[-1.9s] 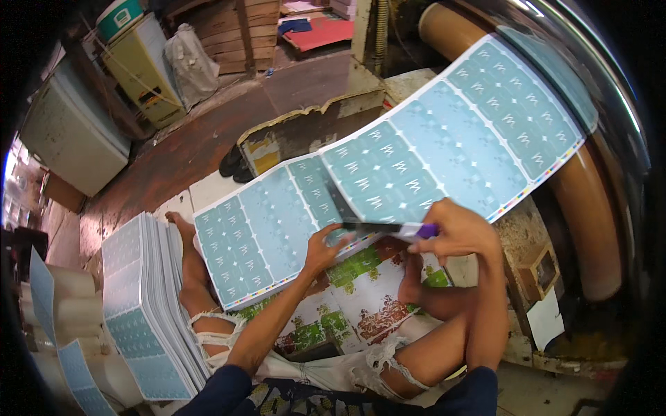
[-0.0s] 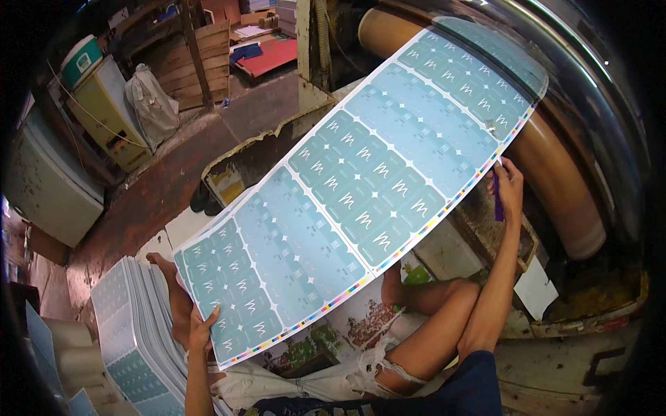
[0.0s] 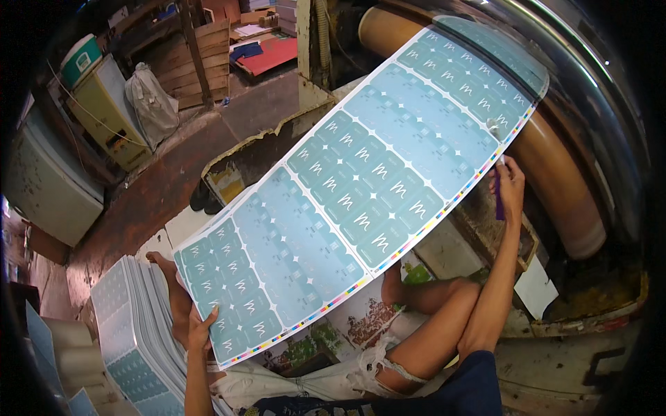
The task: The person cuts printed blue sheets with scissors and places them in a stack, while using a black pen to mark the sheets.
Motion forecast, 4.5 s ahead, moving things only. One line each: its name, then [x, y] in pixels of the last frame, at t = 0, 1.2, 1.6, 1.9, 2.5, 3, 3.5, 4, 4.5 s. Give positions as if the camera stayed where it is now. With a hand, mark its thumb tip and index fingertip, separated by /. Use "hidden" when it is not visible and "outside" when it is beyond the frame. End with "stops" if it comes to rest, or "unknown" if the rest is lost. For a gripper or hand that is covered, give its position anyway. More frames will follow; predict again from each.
purple-handled utility knife: [498, 177] [455, 147] [433, 163] [410, 185] [349, 259] [421, 167] [516, 122] [528, 156] [518, 153]
blue and teal printed sheet: [328, 224] [266, 243] [271, 244] [220, 257] [220, 257] [220, 257] [220, 257] [220, 257] hidden
blue and teal printed sheet: [466, 82] [453, 102] [437, 121] [409, 132] [407, 154] [408, 154] [402, 157] [364, 195] [327, 224]
blue and teal printed sheet: hidden hidden hidden hidden hidden hidden hidden [486, 63] [471, 82]
left hand: [218, 310]/[210, 294] [184, 302]/[180, 294] [215, 287]/[189, 272] [306, 288]/[301, 253] [296, 231]/[331, 229] [306, 251]/[305, 241] [287, 267]/[276, 256] [245, 292]/[239, 278] [214, 317]/[208, 303]
right hand: [499, 159]/[495, 158] [468, 168]/[457, 152] [433, 187]/[448, 182] [413, 204]/[435, 201] [372, 268]/[382, 255] [425, 184]/[425, 186] [508, 127]/[507, 136] [534, 144]/[533, 139] [510, 159]/[513, 152]

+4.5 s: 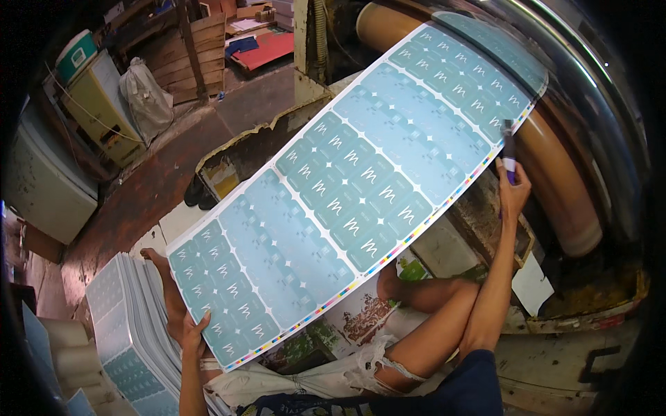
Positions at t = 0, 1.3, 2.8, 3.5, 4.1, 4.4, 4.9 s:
purple-handled utility knife: [509, 156] [437, 159] [333, 249] [521, 124] [511, 170] [501, 175] [467, 164]
blue and teal printed sheet: [317, 224] [269, 232] [215, 264] [215, 264] [215, 264] hidden hidden
blue and teal printed sheet: [461, 81] [434, 109] [291, 225] [379, 156] [308, 228] [306, 225] [292, 243]
blue and teal printed sheet: hidden hidden hidden [486, 43] [468, 66] [462, 72] [449, 92]
left hand: [210, 315]/[205, 302] [190, 293]/[188, 288] [287, 254]/[289, 245] [277, 269]/[267, 257] [223, 301]/[218, 287] [214, 309]/[208, 293] [195, 324]/[192, 315]
right hand: [499, 162]/[503, 154] [445, 177]/[435, 162] [346, 272]/[355, 262] [513, 128]/[510, 137] [515, 154]/[512, 148] [502, 156]/[495, 160] [479, 171]/[470, 143]

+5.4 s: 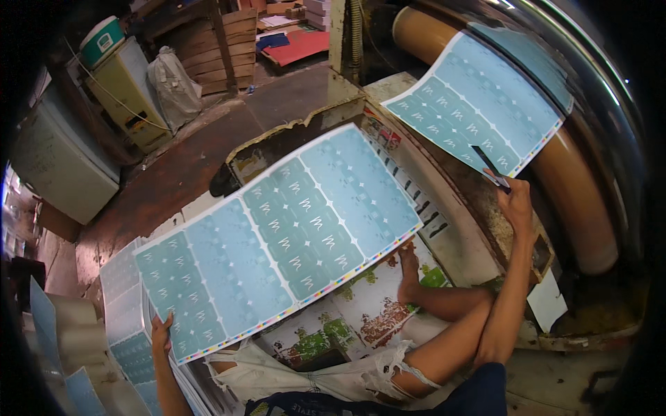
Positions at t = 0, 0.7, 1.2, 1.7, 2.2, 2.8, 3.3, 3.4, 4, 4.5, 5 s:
purple-handled utility knife: [492, 171] [448, 167] [413, 215] [370, 266] [444, 172] [550, 158] [521, 179] [528, 188] [501, 168] [499, 158] [477, 150]
blue and teal printed sheet: [273, 248] [294, 230] [231, 255] [231, 255] [231, 255] [231, 255] [231, 255] hidden hidden hidden hidden
blue and teal printed sheet: [479, 106] [474, 117] [442, 143] [436, 152] [423, 164] [427, 151] [363, 208] [338, 233] [339, 239] [307, 223] [326, 196]
blue and teal printed sheet: hidden hidden hidden hidden hidden [511, 63] [495, 82] [490, 90] [483, 112] [498, 101] [488, 99]
left hand: [168, 314]/[167, 308] [219, 276]/[202, 263] [322, 255]/[309, 234] [355, 236]/[352, 225] [315, 269]/[314, 258] [275, 285]/[264, 270] [238, 310]/[231, 294] [229, 315]/[223, 300] [197, 325]/[192, 317] [190, 301]/[185, 293] [242, 287]/[202, 262]
right hand: [504, 189]/[491, 168] [447, 184]/[453, 180] [420, 232]/[434, 230] [394, 283]/[392, 267] [451, 184]/[451, 195] [553, 143]/[550, 143] [521, 172]/[521, 168] [520, 181]/[527, 171] [514, 186]/[508, 163] [508, 178]/[499, 161] [481, 163]/[483, 159]

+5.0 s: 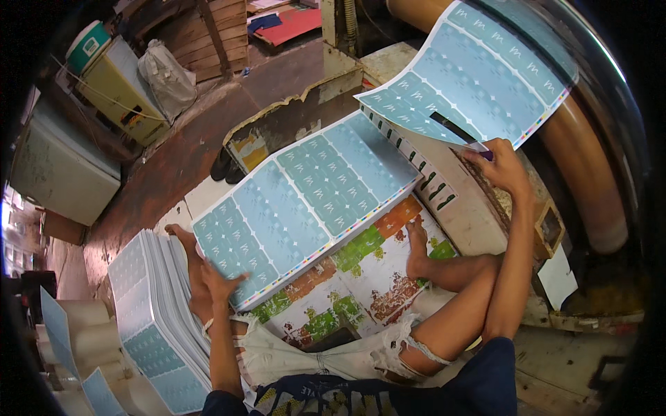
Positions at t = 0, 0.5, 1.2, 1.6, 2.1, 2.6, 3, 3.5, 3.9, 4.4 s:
purple-handled utility knife: [464, 137] [434, 151] [450, 160] [542, 78] [574, 111] [466, 199] [400, 232] [394, 223] [444, 168] [438, 149]
blue and teal printed sheet: [304, 202] [297, 183] [297, 183] [297, 183] [297, 183] [297, 183] hidden hidden hidden hidden
blue and teal printed sheet: [477, 83] [499, 74] [515, 58] [540, 44] [474, 96] [309, 225] [263, 250] [273, 246] [266, 233] [291, 209]
blue and teal printed sheet: hidden hidden hidden hidden [542, 22] [447, 107] [390, 147] [385, 160] [441, 109] [466, 102]
left hand: [244, 275]/[205, 256] [262, 300]/[218, 267] [378, 200]/[367, 193] [380, 203]/[368, 196] [364, 214]/[337, 199] [224, 304]/[218, 290] [199, 307]/[195, 297] [214, 303]/[211, 297] [192, 306]/[187, 300] [220, 273]/[215, 265]
right hand: [468, 152]/[472, 146] [443, 170]/[449, 165] [466, 178]/[468, 177] [539, 83]/[538, 98] [580, 98]/[571, 97] [469, 190]/[470, 182] [400, 230]/[400, 224] [406, 231]/[391, 212] [458, 185]/[448, 169] [439, 169]/[447, 164]

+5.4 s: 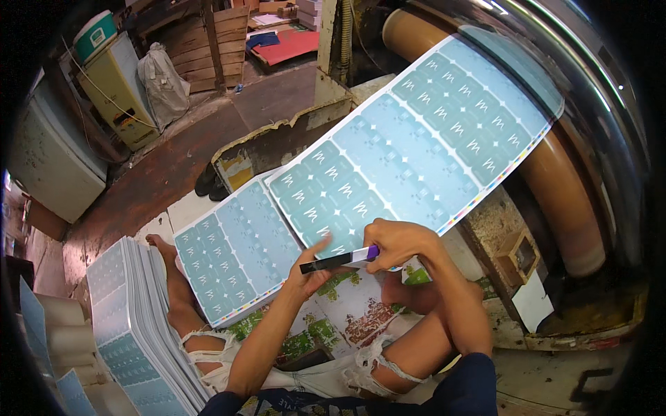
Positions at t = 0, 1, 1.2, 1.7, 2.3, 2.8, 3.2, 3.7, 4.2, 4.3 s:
purple-handled utility knife: [343, 259] [551, 151] [546, 152] [516, 191] [471, 232] [497, 209] [493, 188] [410, 223] [372, 286] [375, 296]
blue and teal printed sheet: [427, 151] [396, 171] [386, 178] [321, 223] [286, 258] [293, 263] [273, 250] [273, 231] stops
blue and teal printed sheet: hidden [509, 61] [508, 67] [486, 89] [467, 108] [474, 110] [486, 113] [427, 130] [411, 147] [412, 147]
left hand: [322, 237]/[338, 235] [278, 278]/[273, 266] [269, 282]/[263, 267] [209, 318]/[207, 302] [180, 342]/[177, 328] [183, 347]/[180, 335] [176, 333]/[173, 325] [191, 288]/[189, 280] [302, 279]/[285, 242] [313, 271]/[296, 238]
right hand: [370, 270]/[380, 257] [545, 139]/[538, 142] [554, 143]/[550, 138] [522, 179]/[518, 172] [479, 219]/[472, 218] [504, 203]/[496, 180] [502, 199]/[492, 181] [420, 228]/[409, 210] [380, 286]/[371, 264] [394, 299]/[378, 270]

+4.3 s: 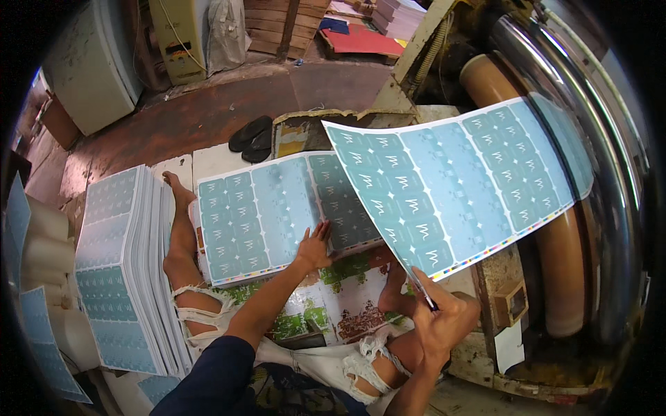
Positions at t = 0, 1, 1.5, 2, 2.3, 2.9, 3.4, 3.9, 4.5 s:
purple-handled utility knife: [418, 285] [273, 293] [493, 257] [519, 231] [509, 235] [499, 226] [450, 255] [412, 285] [382, 298]
blue and teal printed sheet: [463, 182] [366, 261] [389, 258] [389, 240] [391, 232] [331, 237] [305, 238] [289, 225] [289, 225]
blue and teal printed sheet: hidden hidden [508, 165] [509, 158] [515, 170] [506, 177] [456, 191] [445, 203] [452, 196]
left hand: [341, 256]/[334, 223] [255, 246]/[253, 233] [238, 258]/[234, 244] [226, 271]/[219, 260] [228, 279]/[222, 271] [212, 258]/[209, 251] [235, 249]/[213, 232] [255, 279]/[231, 239] [330, 226]/[330, 217]
right hand: [430, 291]/[427, 266] [279, 306]/[282, 287] [499, 248]/[495, 244] [509, 233]/[517, 230] [520, 238]/[521, 216] [501, 245]/[500, 226] [453, 267]/[452, 249] [418, 295]/[413, 271] [395, 305]/[389, 279]

